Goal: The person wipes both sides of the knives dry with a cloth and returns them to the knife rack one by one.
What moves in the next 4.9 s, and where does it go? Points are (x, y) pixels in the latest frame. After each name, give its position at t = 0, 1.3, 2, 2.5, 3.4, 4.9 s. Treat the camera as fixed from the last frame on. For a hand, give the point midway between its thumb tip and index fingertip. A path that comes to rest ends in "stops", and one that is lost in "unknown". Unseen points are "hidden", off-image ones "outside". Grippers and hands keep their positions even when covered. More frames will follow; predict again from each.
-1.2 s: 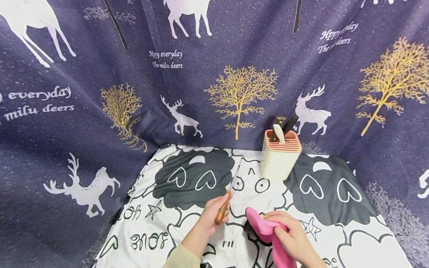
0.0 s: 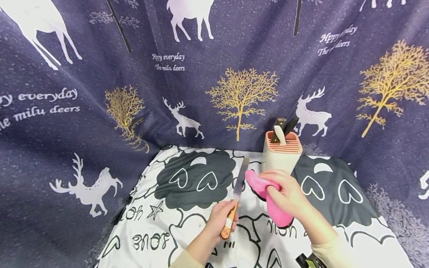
knife with orange wooden handle: (237, 196) (243, 201) (237, 205) (235, 197) (239, 212) (236, 204)
pink cloth: (269, 198) (258, 193) (282, 185) (269, 202) (246, 212) (283, 204)
left hand: (237, 206) (240, 212) (233, 217) (232, 208) (238, 216) (231, 217)
right hand: (264, 183) (251, 179) (283, 169) (268, 186) (242, 201) (289, 187)

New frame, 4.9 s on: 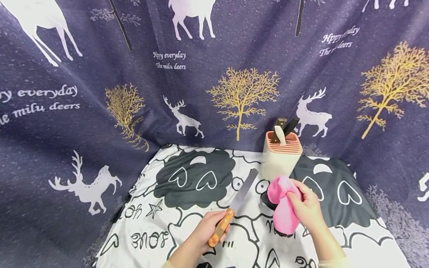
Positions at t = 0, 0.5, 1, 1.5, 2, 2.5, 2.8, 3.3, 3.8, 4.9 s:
knife with orange wooden handle: (235, 204) (237, 220) (243, 219) (255, 218) (255, 226) (243, 206) (240, 193) (249, 171) (247, 177) (231, 184)
pink cloth: (283, 204) (248, 215) (250, 212) (266, 210) (279, 209) (286, 212) (277, 210) (252, 204) (239, 203) (246, 225)
left hand: (230, 217) (240, 217) (244, 223) (249, 233) (245, 241) (236, 220) (234, 205) (241, 192) (240, 195) (229, 195)
right hand: (289, 187) (247, 209) (249, 208) (267, 201) (285, 198) (293, 198) (281, 195) (251, 195) (240, 213) (249, 228)

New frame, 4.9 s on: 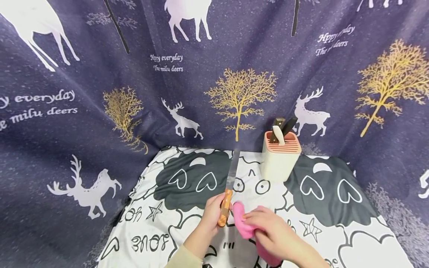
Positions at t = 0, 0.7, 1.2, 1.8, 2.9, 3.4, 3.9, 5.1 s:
knife with orange wooden handle: (230, 185) (240, 189) (238, 192) (234, 191) (239, 197) (240, 195) (238, 193) (230, 192)
pink cloth: (245, 226) (249, 219) (235, 214) (229, 224) (259, 226) (237, 216) (235, 223) (307, 236)
left hand: (228, 196) (238, 203) (237, 203) (233, 204) (237, 207) (240, 207) (235, 203) (226, 205)
right hand: (249, 228) (247, 207) (234, 220) (228, 241) (253, 207) (236, 223) (232, 245) (300, 221)

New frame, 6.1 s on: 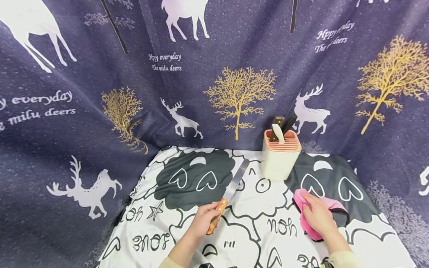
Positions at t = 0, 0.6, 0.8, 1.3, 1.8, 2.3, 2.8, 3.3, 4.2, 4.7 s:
knife with orange wooden handle: (228, 195) (231, 181) (234, 170) (237, 142) (253, 119) (272, 115) (274, 117) (273, 121) (281, 120) (284, 126)
left hand: (221, 207) (220, 206) (220, 194) (216, 165) (227, 134) (247, 115) (260, 105) (268, 100) (285, 96) (290, 101)
right hand: (303, 200) (302, 201) (303, 201) (304, 193) (290, 167) (274, 162) (274, 158) (279, 158) stops

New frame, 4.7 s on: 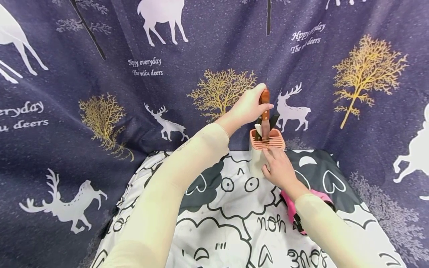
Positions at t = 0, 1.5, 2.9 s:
knife with orange wooden handle: (265, 125) (268, 139) (267, 138)
left hand: (270, 101) (269, 130) (264, 134)

